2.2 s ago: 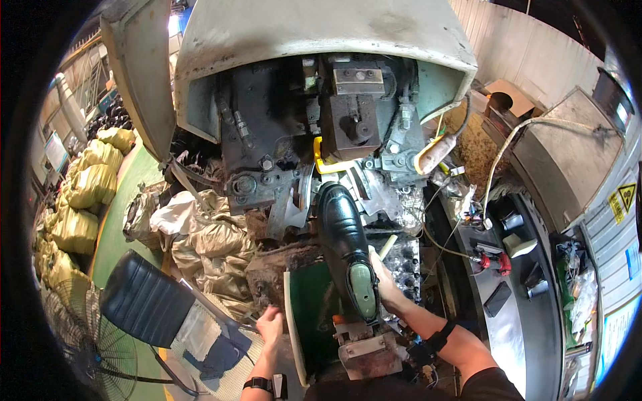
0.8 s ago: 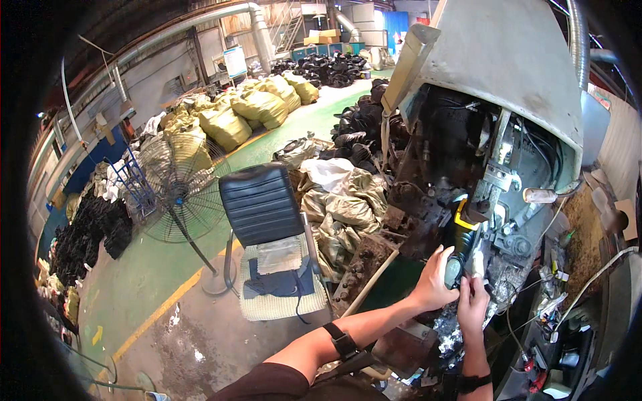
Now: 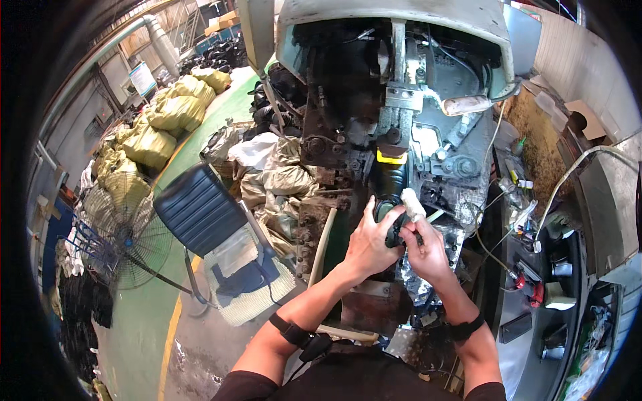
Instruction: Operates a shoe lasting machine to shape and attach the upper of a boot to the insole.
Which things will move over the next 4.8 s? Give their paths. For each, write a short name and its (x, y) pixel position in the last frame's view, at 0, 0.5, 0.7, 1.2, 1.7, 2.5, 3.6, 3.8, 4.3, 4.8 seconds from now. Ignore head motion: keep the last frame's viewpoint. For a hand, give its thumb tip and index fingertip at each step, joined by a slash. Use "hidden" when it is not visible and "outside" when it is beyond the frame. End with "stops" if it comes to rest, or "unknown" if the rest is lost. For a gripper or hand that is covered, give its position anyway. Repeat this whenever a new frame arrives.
black boot on a green last: (390, 198) (417, 184) (395, 186) (393, 193) (392, 199) (439, 307) hidden hidden hidden hidden
black leather boot upper: (555, 344) (555, 344) (555, 344) (555, 344) (555, 344) (555, 344) (555, 344) (555, 344) (528, 391) outside
pale green shoe last with white insole: (559, 297) (559, 297) (559, 297) (559, 297) (559, 297) (559, 297) (559, 297) (559, 297) (559, 297) (548, 318)
left hand: (400, 243)/(401, 204) (412, 240)/(411, 207) (414, 242)/(407, 210) (417, 240)/(414, 214) (347, 225)/(352, 216) (447, 280)/(455, 249) (438, 348)/(436, 341) (448, 338)/(448, 331) (502, 341)/(503, 335) (528, 326)/(550, 305)
right hand: (405, 230)/(408, 224) (425, 248)/(437, 222) (419, 255)/(433, 227) (418, 247)/(434, 224) (370, 237)/(416, 209) (406, 377)/(474, 364) outside (526, 372)/(518, 388) outside outside

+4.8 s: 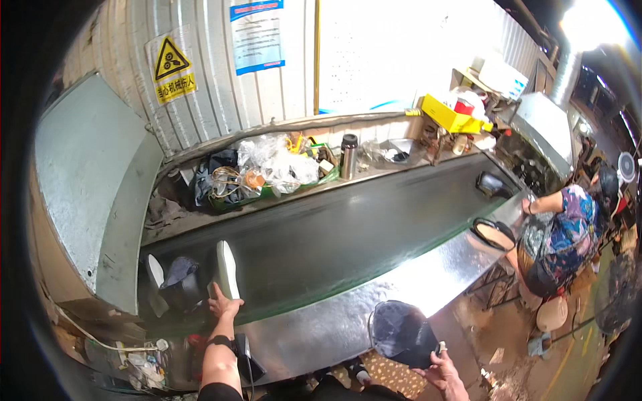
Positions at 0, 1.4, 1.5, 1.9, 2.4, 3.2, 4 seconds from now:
black leather boot upper: (403, 334) (332, 328) (336, 334) (347, 342) (339, 347) outside hidden
pale green shoe last with white insole: (227, 273) (357, 352) (358, 356) (372, 364) (373, 367) outside hidden
left hand: (242, 304)/(212, 283) (301, 293)/(299, 299) (298, 298)/(297, 304) (327, 312)/(307, 316) (312, 316)/(302, 323) unknown
right hand: (431, 352)/(436, 340) (361, 368)/(384, 328) (362, 371)/(381, 328) (374, 378)/(376, 341) (377, 374)/(369, 344) outside unknown

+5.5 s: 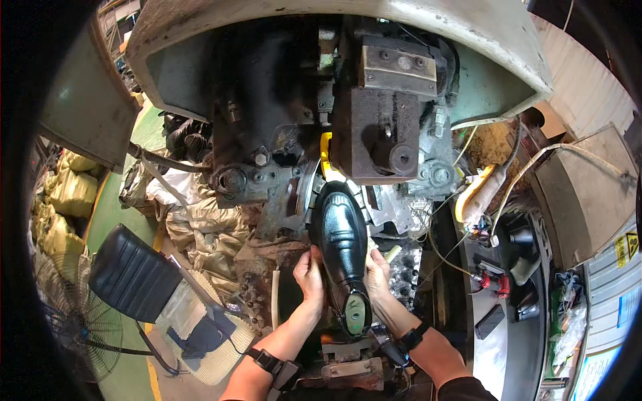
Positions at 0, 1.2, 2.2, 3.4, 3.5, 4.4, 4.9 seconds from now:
left hand: (312, 248)/(321, 252) (310, 250)/(325, 252) (311, 248)/(324, 255) (309, 247)/(325, 247) (309, 246)/(325, 247) (272, 332)/(270, 330) (312, 292)/(311, 280)
right hand: (362, 251)/(360, 241) (373, 251)/(363, 247) (365, 253)/(359, 251) (369, 243)/(358, 241) (369, 243)/(358, 241) (431, 305)/(430, 298) (454, 352)/(458, 341)

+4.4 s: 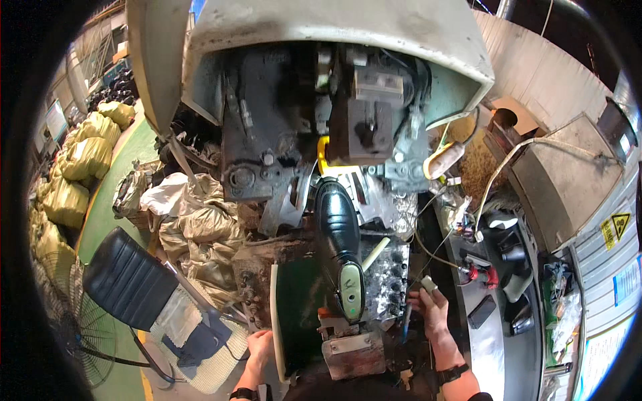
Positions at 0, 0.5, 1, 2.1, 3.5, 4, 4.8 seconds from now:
black leather boot upper: (520, 318) (520, 318) (520, 318) (495, 399) outside (495, 370) (490, 381)
pale green shoe last with white insole: (517, 287) (517, 287) (517, 287) (519, 291) (505, 376) (479, 390) (474, 398)
left hand: (271, 331)/(268, 329) (312, 275)/(311, 263) (431, 316)/(432, 308) (503, 303)/(502, 296) (512, 364)/(505, 367) (503, 345)/(498, 344) (505, 351)/(498, 348)
right hand: (423, 291)/(422, 286) (450, 338)/(453, 328) (487, 353)/(494, 351) outside outside (467, 394)/outside (467, 400)/outside

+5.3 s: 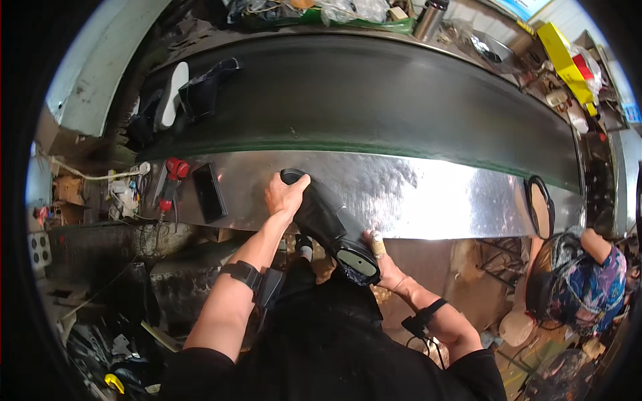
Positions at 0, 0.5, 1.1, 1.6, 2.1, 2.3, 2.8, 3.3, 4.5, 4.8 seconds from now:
black leather boot upper: hidden (133, 388) outside hidden hidden hidden hidden hidden (223, 362) (232, 375)
black leather boot upper: (327, 223) (268, 266) (176, 383) outside (151, 391) (151, 388) (152, 380) (156, 384) stops
pale green shoe last with white insole: (356, 263) (304, 315) outside outside outside outside stops
left hand: (300, 181)/(279, 182) (231, 205)/(229, 201) (142, 378)/(144, 394) (184, 394)/(176, 390) (161, 384)/(160, 373) (162, 380)/(162, 372) (162, 377)/(164, 370) (179, 387)/(179, 381) (214, 359)/(207, 357) (226, 388)/(213, 382)
right hand: (351, 272)/(359, 233) (307, 237)/(318, 198) (171, 341)/(167, 332) (154, 370)/(155, 367) (150, 359)/(149, 356) (150, 357)/(149, 354) (153, 347)/(150, 343) (148, 343)/(151, 338) (174, 276)/(179, 271) (153, 300)/(153, 295)

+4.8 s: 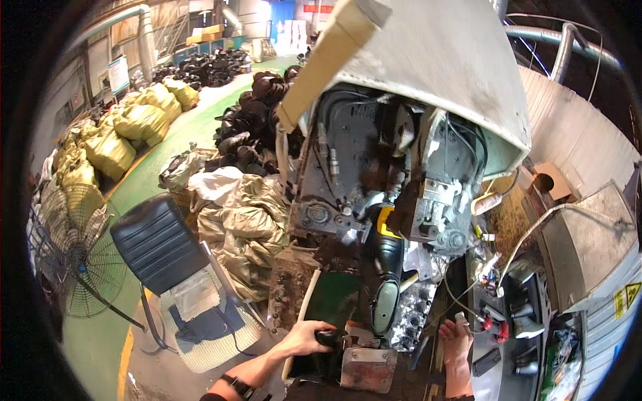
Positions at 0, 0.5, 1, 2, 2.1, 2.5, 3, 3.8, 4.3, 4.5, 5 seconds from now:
black leather boot upper: (327, 346) (291, 310) (427, 357) hidden hidden hidden hidden hidden hidden hidden hidden
pale green shoe last with white insole: hidden (333, 381) outside hidden hidden hidden hidden hidden hidden hidden hidden
black leather boot upper: (384, 266) (384, 266) (384, 266) (384, 266) (384, 266) (382, 268) (379, 270) (456, 345) (454, 397) outside hidden
pale green shoe last with white insole: (385, 306) (385, 306) hidden hidden hidden hidden hidden hidden (434, 399) outside hidden
left hand: (331, 348)/(334, 328) (265, 258)/(290, 251) (482, 335)/(480, 336) (360, 280)/(343, 263) (366, 260)/(349, 244) (376, 262)/(356, 248) (368, 314)/(350, 289) (437, 369)/(427, 341) (431, 366)/(428, 374) (431, 368)/(427, 376) (457, 393)/(452, 387)
right hand: (460, 322)/(458, 318) (358, 391)/(388, 348) outside outside outside outside outside (485, 380)/(480, 374) outside outside unknown

